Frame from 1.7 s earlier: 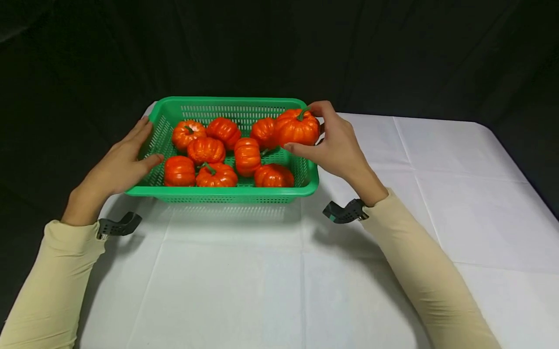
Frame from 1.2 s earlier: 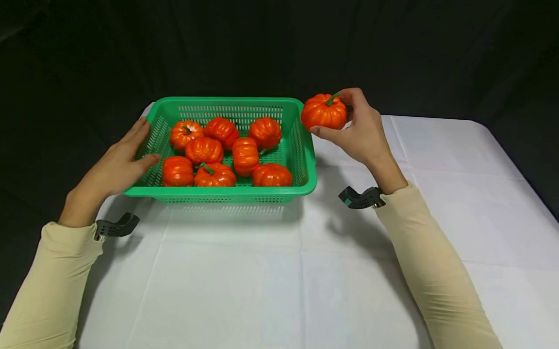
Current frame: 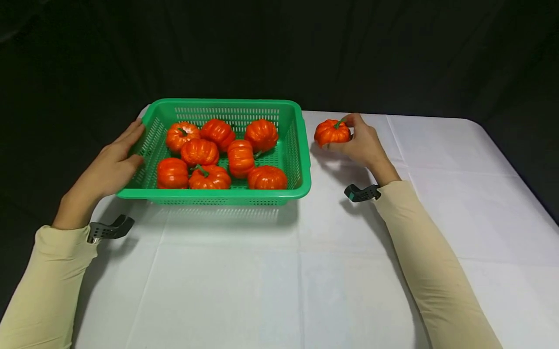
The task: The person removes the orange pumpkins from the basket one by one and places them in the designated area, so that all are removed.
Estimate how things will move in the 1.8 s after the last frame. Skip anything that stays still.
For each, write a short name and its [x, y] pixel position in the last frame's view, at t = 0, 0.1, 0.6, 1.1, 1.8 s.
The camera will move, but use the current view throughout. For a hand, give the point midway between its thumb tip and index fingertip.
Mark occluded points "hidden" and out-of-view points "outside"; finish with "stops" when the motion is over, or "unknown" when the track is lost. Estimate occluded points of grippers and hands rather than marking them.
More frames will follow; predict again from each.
right hand: [341, 136] [341, 138] [341, 140] [342, 133] [285, 106]

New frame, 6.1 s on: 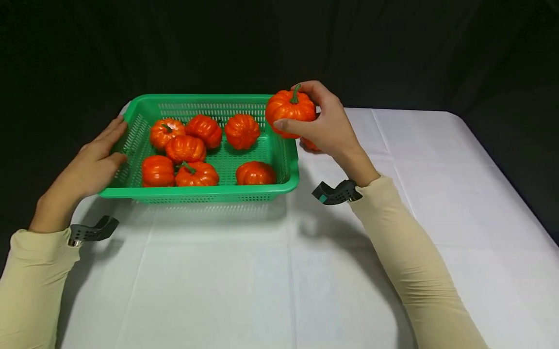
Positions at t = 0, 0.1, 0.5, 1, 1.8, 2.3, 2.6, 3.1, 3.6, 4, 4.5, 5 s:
small orange pumpkin: [291, 113] [298, 111] [321, 104] [344, 109] [355, 122] [353, 130] [353, 133] [351, 137] stops
right hand: [294, 111] [301, 109] [326, 103] [347, 107] [358, 118] [358, 126] [357, 130] [356, 133] [353, 134] [352, 130] [355, 124] [358, 120]

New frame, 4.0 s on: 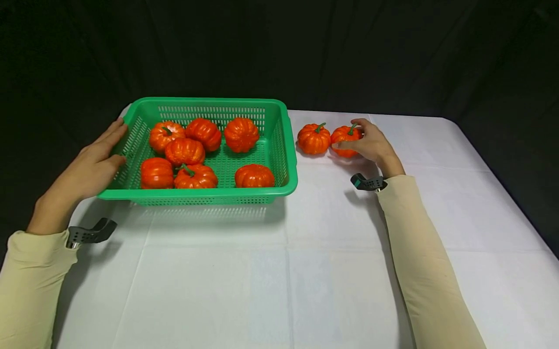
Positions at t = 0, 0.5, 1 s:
right hand: [350, 135] [352, 128] [355, 124]

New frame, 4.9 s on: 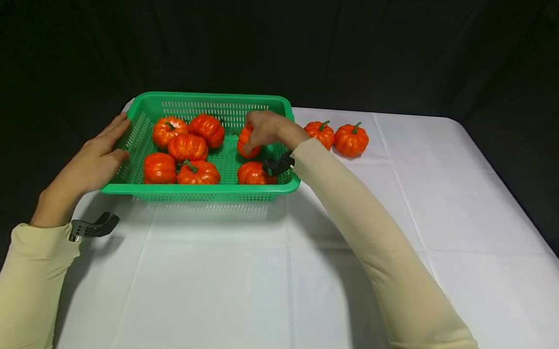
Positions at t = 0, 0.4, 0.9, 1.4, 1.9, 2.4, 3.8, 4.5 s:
small orange pumpkin: [251, 142] [249, 140] [247, 135] [244, 131] [244, 124] [249, 119] [295, 120] [320, 134]
right hand: [258, 143] [257, 139] [255, 133] [253, 130] [253, 125] [259, 121] [302, 122] [325, 134]

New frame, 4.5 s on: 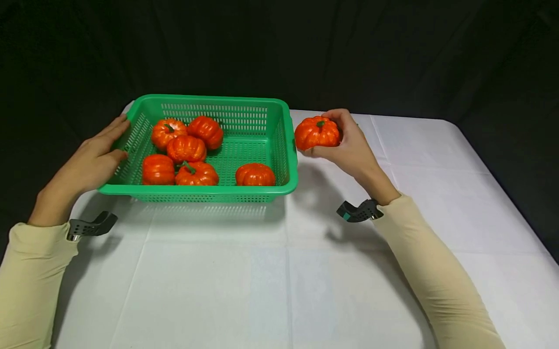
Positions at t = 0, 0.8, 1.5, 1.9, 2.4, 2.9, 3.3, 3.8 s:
small orange pumpkin: [317, 136] [320, 155] [319, 161] [317, 161] stops
right hand: [323, 136] [328, 155] [327, 161] [327, 162] [325, 162] [328, 156] [308, 130] [253, 120]

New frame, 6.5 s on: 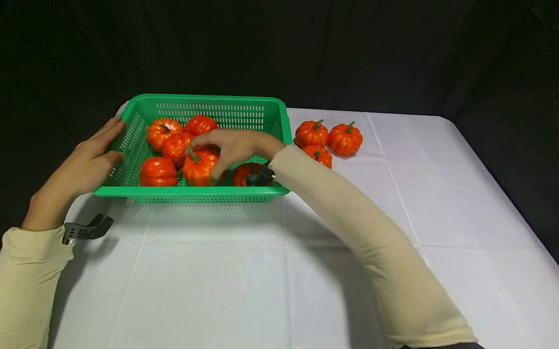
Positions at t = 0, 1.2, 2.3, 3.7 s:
small orange pumpkin: [202, 167] [219, 141] [249, 135] [290, 141]
right hand: [215, 168] [228, 138] [257, 131] [296, 137]

